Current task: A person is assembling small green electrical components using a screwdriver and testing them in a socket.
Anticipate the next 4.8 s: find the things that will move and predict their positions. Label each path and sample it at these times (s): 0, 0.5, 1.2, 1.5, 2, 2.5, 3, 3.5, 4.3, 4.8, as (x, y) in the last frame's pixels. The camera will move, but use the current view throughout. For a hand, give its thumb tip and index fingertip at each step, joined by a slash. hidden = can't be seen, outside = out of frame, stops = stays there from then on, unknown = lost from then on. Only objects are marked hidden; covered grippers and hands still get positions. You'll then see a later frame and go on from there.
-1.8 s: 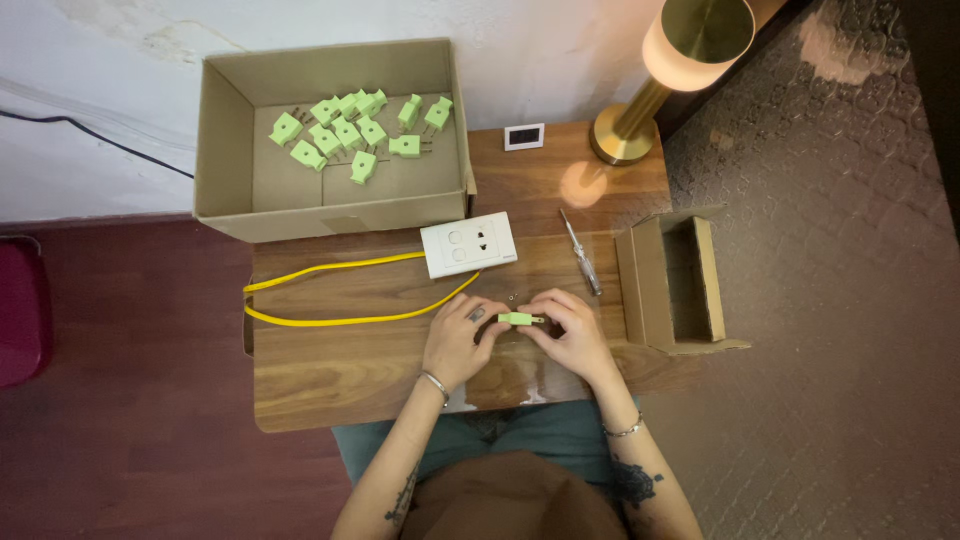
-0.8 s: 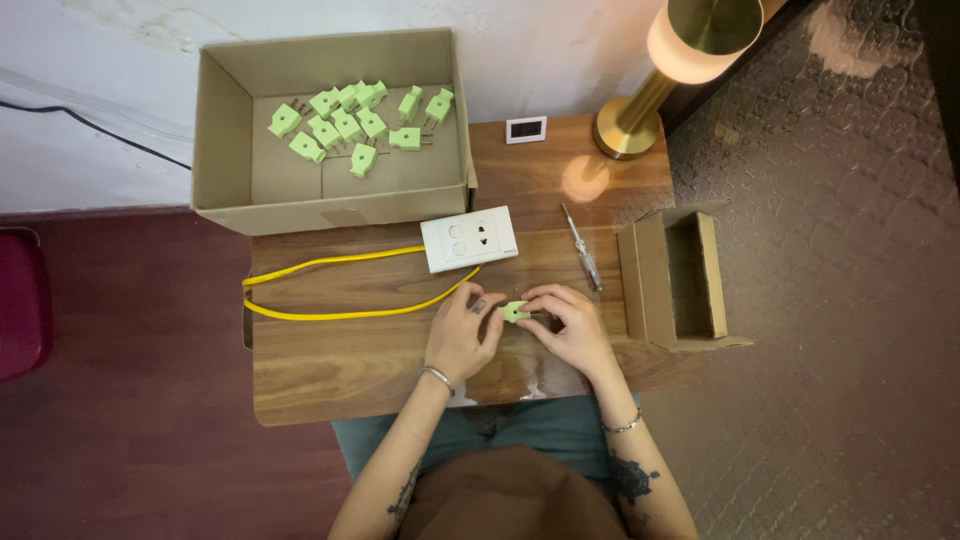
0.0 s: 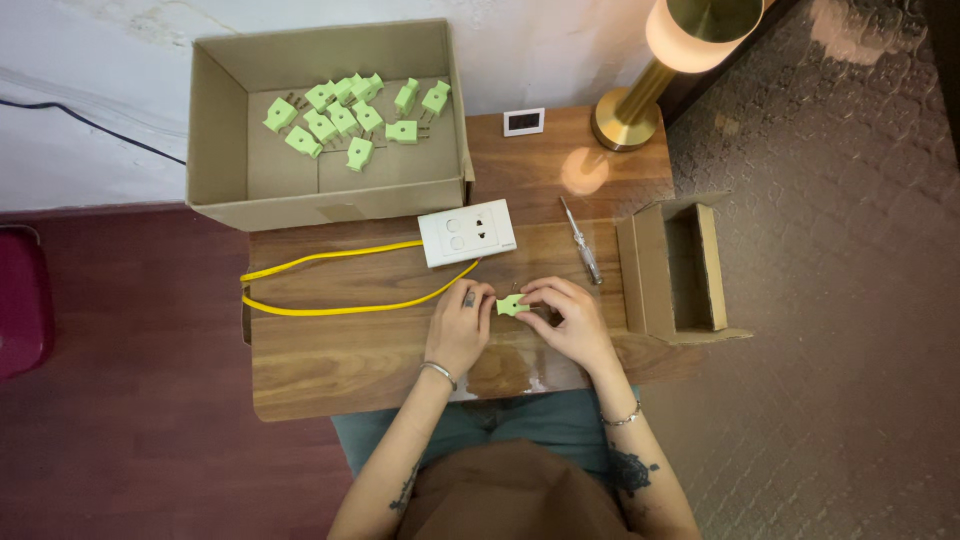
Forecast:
green two-pin plug: (511, 305) (512, 304) (522, 302) (519, 303) (517, 303) (520, 305) (509, 283) (503, 277) stops
left hand: (492, 298)/(490, 295) (492, 299)/(489, 297) (516, 309)/(514, 306) (511, 312)/(510, 307) (510, 319)/(513, 307) (500, 320)/(517, 303) (506, 298)/(504, 279) (501, 292)/(498, 279) stops
right hand: (517, 313)/(522, 305) (516, 313)/(521, 305) (519, 315)/(523, 289) (519, 315)/(521, 289) (518, 316)/(523, 290) (519, 320)/(521, 292) (549, 283)/(533, 273) (522, 287)/(518, 285) (520, 287)/(518, 286) (524, 283)/(526, 283)

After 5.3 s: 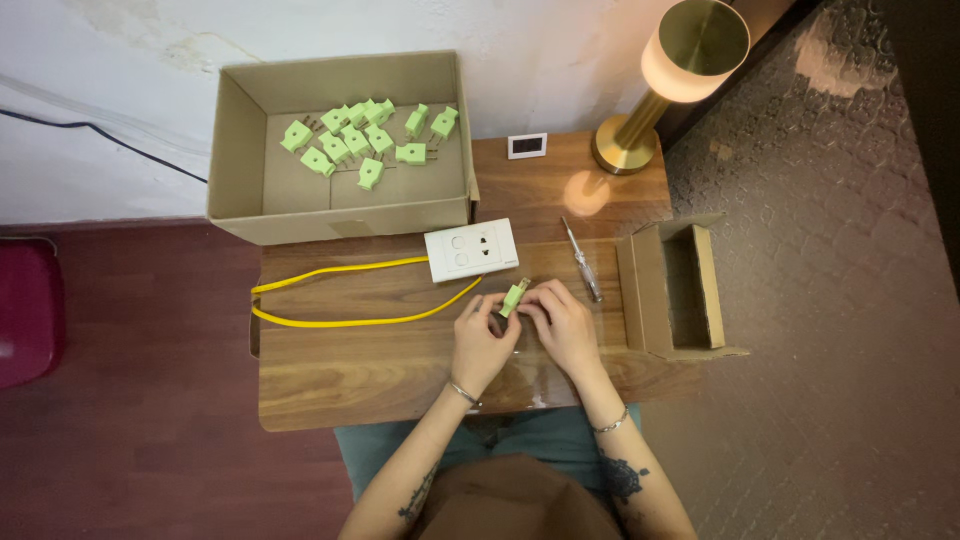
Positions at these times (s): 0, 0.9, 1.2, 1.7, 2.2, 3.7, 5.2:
clear-handled tester screwdriver: (582, 261) (581, 258) (582, 268) (569, 301) (545, 317) stops
right hand: (521, 305)/(524, 304) (568, 288)/(580, 275) (578, 290)/(591, 283) (578, 322)/(583, 314) (572, 338)/(561, 330) (557, 333)/(558, 312) (548, 337)/(557, 322)

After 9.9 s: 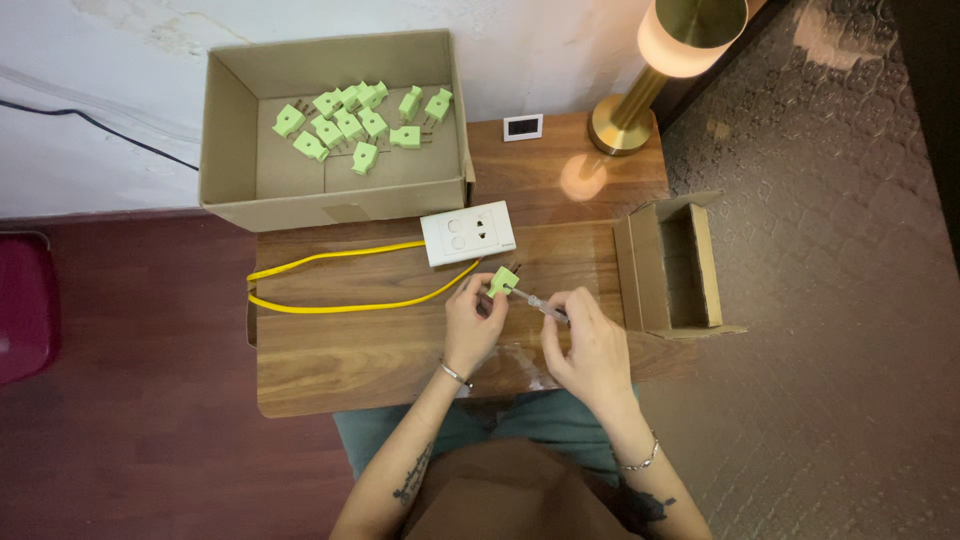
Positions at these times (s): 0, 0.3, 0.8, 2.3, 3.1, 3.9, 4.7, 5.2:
right hand: (550, 320)/(549, 312) (549, 316)/(550, 311) (545, 315)/(556, 305) (545, 319)/(548, 313) (534, 314)/(543, 314) (543, 319)/(548, 306) (532, 311)/(539, 306) (530, 301)/(543, 299)

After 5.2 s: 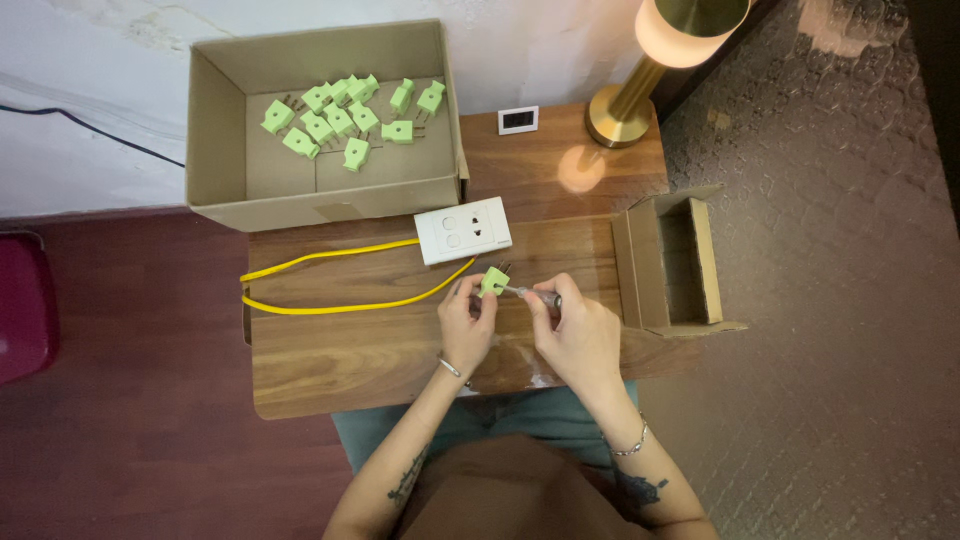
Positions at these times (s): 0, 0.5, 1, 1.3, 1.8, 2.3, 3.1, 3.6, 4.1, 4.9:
green two-pin plug: (495, 280) (496, 278) (497, 276) (499, 278) (501, 280) (513, 289) (732, 284) hidden hidden (670, 318)
clear-handled tester screwdriver: (526, 294) (533, 295) (559, 277) (549, 250) stops
left hand: (490, 294)/(491, 283) (493, 286)/(492, 278) (495, 283)/(492, 277) (497, 283)/(491, 275) (498, 287)/(494, 279) (507, 297)/(505, 280) (715, 296)/(731, 257) (662, 309)/(665, 308) (661, 313)/(662, 318) (464, 161)/(478, 145)
right hand: (529, 299)/(542, 296) (535, 300)/(544, 298) (567, 285)/(570, 282) (551, 264)/(561, 264) (545, 268)/(560, 261) (567, 265)/(568, 251) (565, 262)/(565, 251) (569, 262)/(567, 253) (570, 260)/(568, 250) (561, 265)/(560, 253)

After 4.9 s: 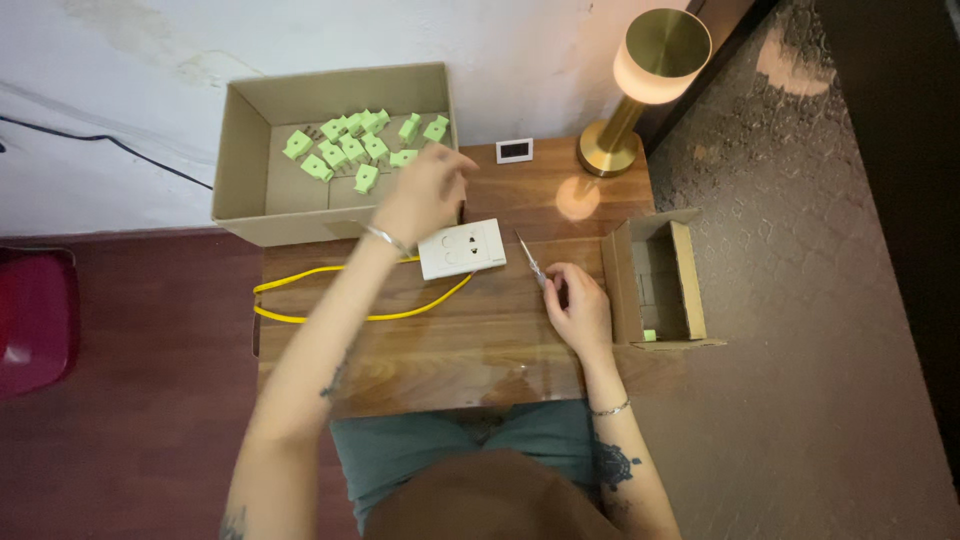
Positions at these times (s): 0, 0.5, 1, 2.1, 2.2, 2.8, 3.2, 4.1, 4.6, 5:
clear-handled tester screwdriver: (535, 267) (535, 267) (535, 267) (535, 267) (535, 267) (535, 267) (534, 269) (548, 273) (522, 274) (517, 273)
green two-pin plug: (410, 127) (410, 127) (420, 122) (487, 271) (494, 281) (499, 294) stops
left hand: (461, 185)/(474, 172) (394, 117)/(390, 110) (406, 121)/(406, 110) (494, 288)/(485, 253) (501, 297)/(492, 266) (510, 306)/(494, 290) stops
right hand: (550, 284)/(548, 272) (552, 283)/(550, 276) (550, 281)/(550, 275) (549, 287)/(547, 277) (549, 288)/(548, 277) (549, 287)/(548, 278) (539, 291)/(553, 274) (533, 269)/(542, 266) (508, 272)/(523, 268) (503, 274)/(512, 266)

